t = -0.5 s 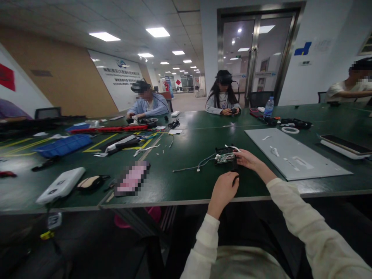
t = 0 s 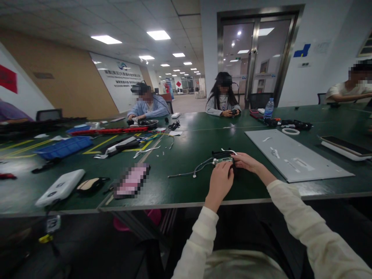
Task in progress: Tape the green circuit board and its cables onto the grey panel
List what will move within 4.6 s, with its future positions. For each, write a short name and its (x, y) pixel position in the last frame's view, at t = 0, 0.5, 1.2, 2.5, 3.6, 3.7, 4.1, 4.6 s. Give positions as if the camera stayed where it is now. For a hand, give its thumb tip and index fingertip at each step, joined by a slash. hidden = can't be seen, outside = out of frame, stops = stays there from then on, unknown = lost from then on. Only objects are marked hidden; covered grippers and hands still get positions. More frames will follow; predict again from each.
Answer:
green circuit board in black frame with cables: (223, 160) (224, 160) (222, 161) (221, 167) (218, 168) (224, 165) (225, 166) (220, 167)
white tape strip: (229, 151) (228, 150) (227, 148) (228, 158) stops
white tape strip: (275, 153) (275, 153) (275, 153) (275, 152) (206, 153) (199, 164) stops
left hand: (231, 170)/(235, 165) (218, 153)/(211, 146) (210, 149)/(211, 150) (210, 155)/(209, 157) stops
right hand: (232, 156)/(231, 156) (233, 153)/(231, 154) (232, 153)/(230, 155) (278, 150)/(281, 155) (212, 154)/(214, 157) (202, 162)/(205, 165) (203, 166)/(211, 176) (256, 138)/(254, 140)

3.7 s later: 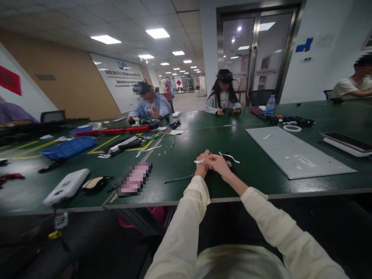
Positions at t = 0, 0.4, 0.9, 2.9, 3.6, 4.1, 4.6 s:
white tape strip: (293, 161) (293, 161) hidden (204, 160) (200, 163) (202, 164) (204, 164)
left hand: (212, 156)/(211, 157) (211, 154)/(211, 155) (211, 154)/(211, 154) (212, 159)/(211, 157) (216, 157)/(213, 149) (222, 173)/(219, 152) (222, 172)/(221, 151)
right hand: (203, 160)/(206, 163) (204, 164)/(212, 173) (257, 135)/(256, 137) (205, 160)/(198, 153) (234, 141)/(233, 135) (258, 148)/(266, 147) (256, 149)/(261, 147)

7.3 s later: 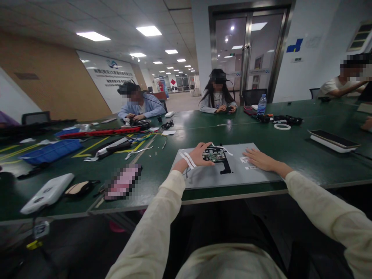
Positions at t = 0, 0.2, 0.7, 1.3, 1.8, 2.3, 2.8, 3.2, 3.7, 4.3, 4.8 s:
white tape strip: (187, 160) (190, 162) (191, 165) (162, 173) (154, 186) (167, 171) (202, 170) (203, 170) (164, 188) (145, 211) (148, 206)
white tape strip: (190, 159) (193, 161) (194, 164) (168, 173) (160, 183) (173, 168) (205, 169) (206, 169) (169, 182) (151, 205) (153, 200)
left hand: (213, 166)/(212, 143) (215, 167)/(214, 146) (215, 169)/(212, 148) (189, 179)/(189, 160) (173, 184)/(177, 183) (193, 169)/(194, 159) (222, 167)/(212, 155) (222, 166)/(213, 156) (188, 172)/(182, 167) (170, 188)/(167, 192) (172, 187)/(170, 190)

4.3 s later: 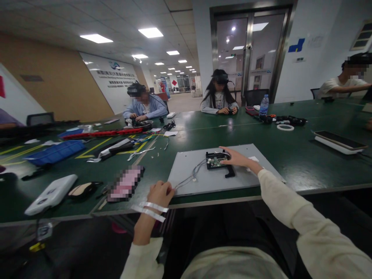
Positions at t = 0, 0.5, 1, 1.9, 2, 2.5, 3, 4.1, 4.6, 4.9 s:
green circuit board in black frame with cables: (217, 160) (218, 161) (220, 160) (224, 159) (225, 159) (225, 159) (225, 158) (223, 161) stops
white tape strip: hidden hidden hidden (227, 151) (227, 151) (229, 150) (226, 145) stops
white tape strip: (149, 213) (152, 208) (156, 205) (213, 164) (213, 164) (213, 164) (214, 164) hidden hidden hidden
white tape strip: (155, 206) (157, 202) (160, 198) (216, 162) (216, 162) (216, 162) (216, 162) hidden hidden hidden
left hand: (174, 189)/(170, 193) (175, 188)/(173, 191) (180, 185)/(177, 186) (223, 154)/(222, 148) stops
right hand: (222, 162)/(220, 146) (223, 163)/(222, 147) (226, 162)/(225, 145) (230, 152)/(230, 153) (230, 152)/(230, 154) (230, 152)/(230, 153) (233, 144)/(232, 147) (237, 145)/(237, 146) stops

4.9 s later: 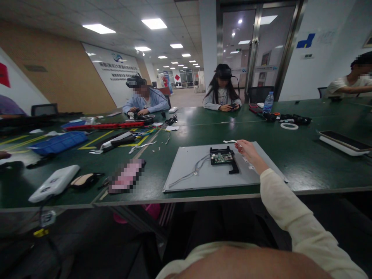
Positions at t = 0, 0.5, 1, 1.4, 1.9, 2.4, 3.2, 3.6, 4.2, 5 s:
green circuit board in black frame with cables: (222, 157) (222, 157) (222, 157) (232, 154) (232, 153) (231, 154) stops
white tape strip: (230, 142) (230, 144) (229, 149) stops
white tape strip: hidden (212, 165) (214, 162) (214, 161) (215, 158) (213, 158) (213, 157) (213, 157) (213, 158) (214, 161)
right hand: (238, 143)/(237, 144) (232, 146)/(232, 146) (233, 150)/(232, 152) (234, 151)/(233, 155) (234, 152)/(233, 154) (234, 151)/(233, 154) (235, 153)/(236, 150) (236, 155)/(238, 152) (238, 155)/(233, 153) (238, 157)/(232, 154)

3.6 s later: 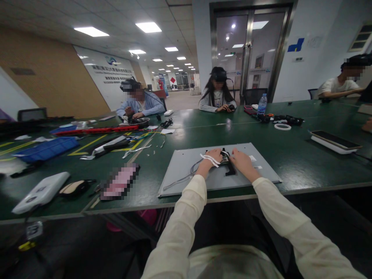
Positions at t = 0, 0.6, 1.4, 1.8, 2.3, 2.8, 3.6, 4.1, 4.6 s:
white tape strip: (209, 160) (209, 161) (209, 163) (209, 164) (210, 164) (210, 165) (199, 165) (208, 177) (210, 182)
white tape strip: (212, 158) (212, 159) (212, 161) (212, 162) (213, 162) (213, 162) (227, 151) (226, 156) (234, 158)
left hand: (221, 155)/(221, 153) (220, 154)/(222, 152) (220, 155)/(223, 153) (221, 154)/(223, 151) (221, 157)/(222, 151) (221, 156)/(222, 153) (224, 146)/(226, 159) (225, 160)/(225, 170) (228, 161)/(227, 168)
right hand: (232, 158)/(234, 154) (233, 157)/(228, 155) (233, 159)/(227, 156) (230, 154)/(225, 153) (220, 165)/(222, 166) (223, 161)/(223, 164) (232, 149)/(236, 156) (232, 156)/(236, 162) (242, 152)/(241, 153)

